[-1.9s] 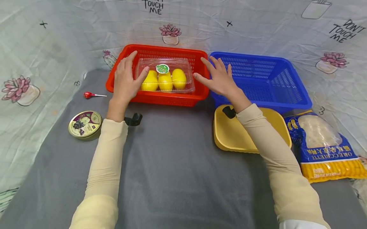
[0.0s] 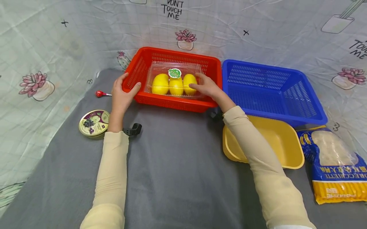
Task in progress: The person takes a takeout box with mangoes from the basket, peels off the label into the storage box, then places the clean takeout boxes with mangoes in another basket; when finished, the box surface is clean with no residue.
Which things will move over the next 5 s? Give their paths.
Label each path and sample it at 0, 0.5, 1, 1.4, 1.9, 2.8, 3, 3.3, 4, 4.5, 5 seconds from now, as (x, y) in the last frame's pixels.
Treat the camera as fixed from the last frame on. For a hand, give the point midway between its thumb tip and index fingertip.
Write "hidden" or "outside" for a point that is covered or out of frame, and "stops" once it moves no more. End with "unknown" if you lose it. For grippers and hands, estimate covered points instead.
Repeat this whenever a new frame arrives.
clear plastic takeout box with three mangoes: (175, 80) (174, 80) (173, 81) (173, 81) (174, 80) (173, 78) (173, 78) (174, 78) (175, 76) (177, 74) (178, 72)
round green and white sticker label: (175, 73) (174, 73) (172, 74) (172, 74) (173, 73) (173, 70) (173, 70) (173, 70) (176, 67) (178, 65) (180, 63)
right hand: (191, 78) (193, 76) (192, 77) (194, 77) (195, 76) (197, 76) (197, 76) (197, 76) (201, 74) (204, 72) (206, 70)

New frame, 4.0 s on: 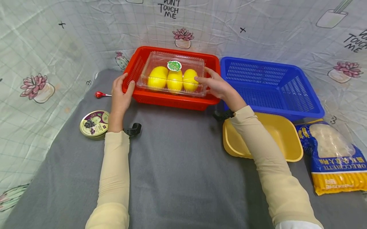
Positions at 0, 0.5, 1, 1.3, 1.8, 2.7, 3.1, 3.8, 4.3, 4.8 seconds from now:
clear plastic takeout box with three mangoes: (174, 74) (175, 73) (177, 71) (180, 69) (182, 70) (185, 74) (183, 80) (181, 89) (181, 99) (180, 110)
round green and white sticker label: (174, 66) (176, 64) (178, 61) (181, 59) (184, 59) (185, 62) (182, 69) (181, 78) (181, 87) (181, 99)
left hand: (128, 77) (128, 76) (128, 77) (127, 77) (127, 77) (142, 68) (151, 83) (147, 94) (146, 105) (145, 115)
right hand: (199, 72) (202, 70) (204, 68) (207, 66) (211, 66) (216, 70) (214, 75) (216, 86) (217, 97) (215, 109)

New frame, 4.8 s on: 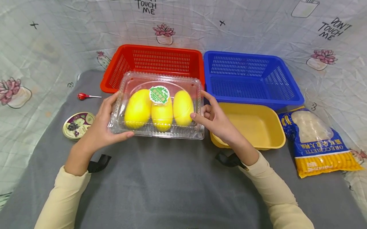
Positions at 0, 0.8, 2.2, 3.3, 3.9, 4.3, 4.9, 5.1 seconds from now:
clear plastic takeout box with three mangoes: (159, 106) (161, 118) (161, 129) stops
round green and white sticker label: (159, 95) (162, 106) (161, 120) stops
left hand: (125, 114) (122, 119) (128, 124) (131, 126) stops
right hand: (196, 103) (197, 117) (191, 128) (181, 125) (173, 126) (170, 121) (167, 117) (166, 117)

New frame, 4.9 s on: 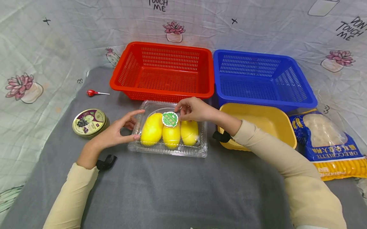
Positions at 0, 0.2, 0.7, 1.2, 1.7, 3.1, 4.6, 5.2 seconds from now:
round green and white sticker label: (170, 119) (170, 119) (170, 119) (170, 122) (172, 124) (195, 129) (237, 132) (243, 132)
right hand: (176, 117) (175, 117) (174, 118) (173, 117) (175, 118) (199, 122) (242, 127) (248, 127)

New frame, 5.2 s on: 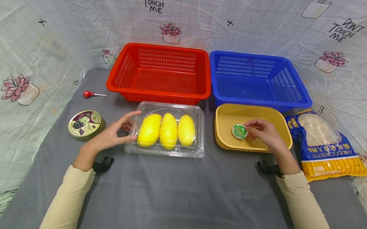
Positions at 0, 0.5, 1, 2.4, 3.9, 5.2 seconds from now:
clear plastic takeout box with three mangoes: (166, 129) (166, 129) (166, 129) (166, 129) (168, 126) (181, 133)
left hand: (137, 125) (137, 125) (137, 126) (136, 123) (138, 122) (146, 120)
right hand: (245, 127) (244, 130) (243, 131) (274, 111) (300, 100) (301, 100)

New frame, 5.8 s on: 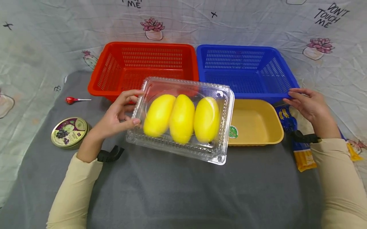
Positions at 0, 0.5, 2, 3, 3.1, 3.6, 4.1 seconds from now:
clear plastic takeout box with three mangoes: (182, 118) (192, 105) (220, 61) (238, 64) (239, 65) (241, 68) (241, 71)
left hand: (140, 107) (150, 95) (182, 58) (210, 57) (212, 58) (220, 59) (226, 61)

